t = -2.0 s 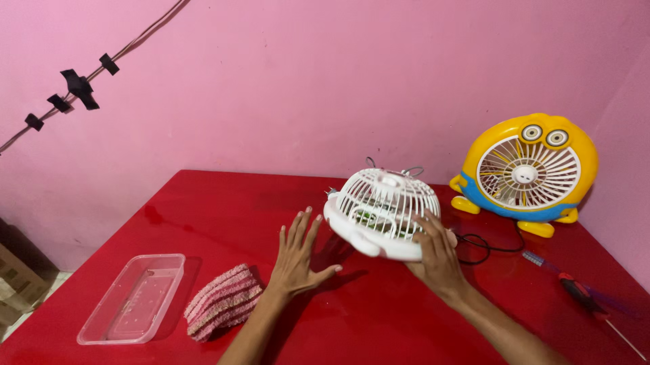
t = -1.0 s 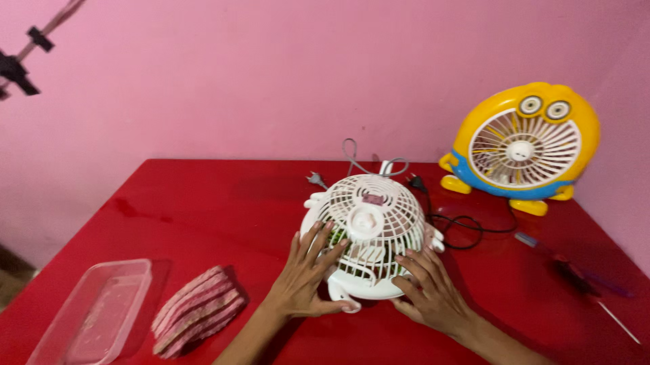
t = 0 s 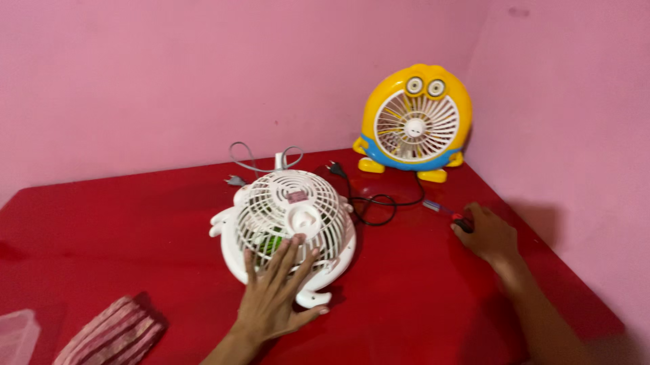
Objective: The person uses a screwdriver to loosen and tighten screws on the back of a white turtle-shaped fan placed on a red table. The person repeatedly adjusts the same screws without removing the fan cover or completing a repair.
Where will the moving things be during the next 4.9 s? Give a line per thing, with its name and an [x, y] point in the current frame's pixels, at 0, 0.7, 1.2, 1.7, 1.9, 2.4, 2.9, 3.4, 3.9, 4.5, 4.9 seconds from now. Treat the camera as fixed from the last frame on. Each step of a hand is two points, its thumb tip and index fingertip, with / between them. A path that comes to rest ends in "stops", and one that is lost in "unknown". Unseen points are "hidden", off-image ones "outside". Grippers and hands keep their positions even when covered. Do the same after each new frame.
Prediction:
white turtle-shaped fan: [288, 229] [269, 232] [269, 238] [266, 244] [266, 244] [266, 244] [266, 244] [277, 235] [278, 238] stops
red and black screwdriver: [471, 229] [450, 228] [422, 221] [374, 219] [376, 220] [377, 213] [378, 222] [365, 244] [365, 265] [367, 273] [368, 280]
left hand: [327, 311]/[313, 250] [338, 296]/[330, 246] [322, 285]/[324, 247] [300, 311]/[284, 257] outside/[268, 320] outside outside [318, 288]/[321, 244] [322, 287]/[322, 244] [319, 292]/[321, 248] [318, 291]/[321, 250]
right hand: [454, 227]/[469, 213] [439, 224]/[446, 210] [409, 214]/[416, 194] [367, 206]/[372, 186] [369, 206]/[380, 187] [381, 195]/[399, 177] [390, 200]/[404, 176] [374, 218]/[387, 191] [368, 225]/[380, 196] [359, 226]/[372, 197] [350, 238]/[376, 215]

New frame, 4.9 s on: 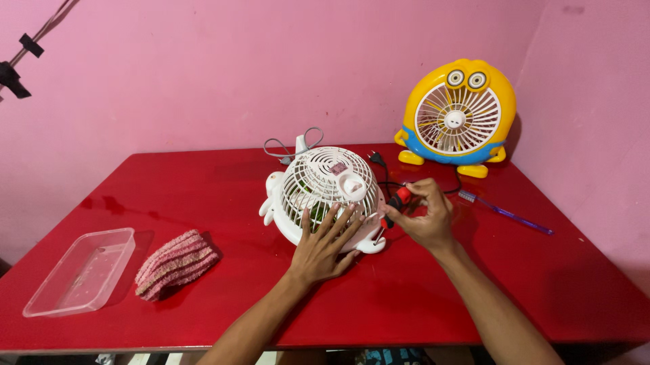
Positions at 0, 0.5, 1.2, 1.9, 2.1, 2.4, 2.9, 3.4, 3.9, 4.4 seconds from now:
right hand: [386, 206]/[409, 188] [392, 208]/[401, 176] [396, 201]/[396, 181] [396, 203]/[395, 175] [396, 202]/[402, 182] [391, 198]/[401, 180] [395, 202]/[397, 176] [389, 202]/[395, 178] stops

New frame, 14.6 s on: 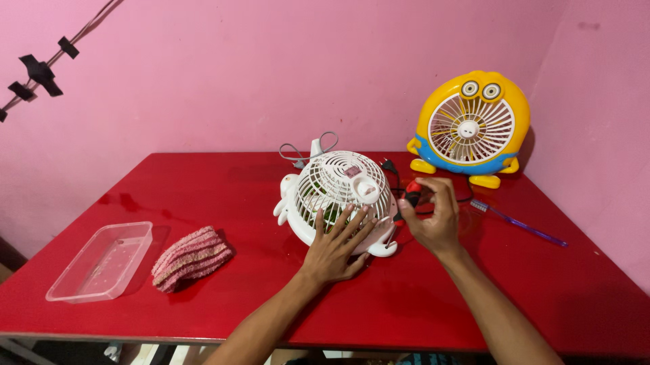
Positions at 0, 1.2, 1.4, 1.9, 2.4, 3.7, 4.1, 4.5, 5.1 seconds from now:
left hand: [367, 257]/[374, 218] [367, 256]/[373, 219] [367, 256]/[373, 219] [367, 257]/[373, 220] [366, 257]/[373, 219] [366, 254]/[373, 217] [362, 254]/[369, 218] [361, 255]/[368, 217] [361, 256]/[358, 209]

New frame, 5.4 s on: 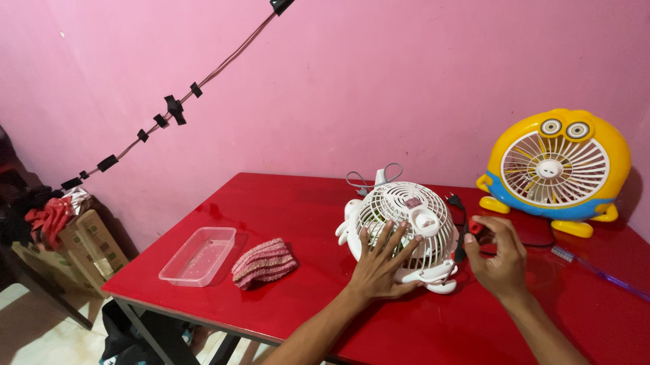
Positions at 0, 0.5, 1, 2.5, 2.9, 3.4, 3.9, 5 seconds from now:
left hand: [419, 284]/[417, 237] [423, 284]/[420, 237] [423, 284]/[419, 237] [421, 275]/[419, 237] [420, 274]/[426, 243] [419, 274]/[435, 254] stops

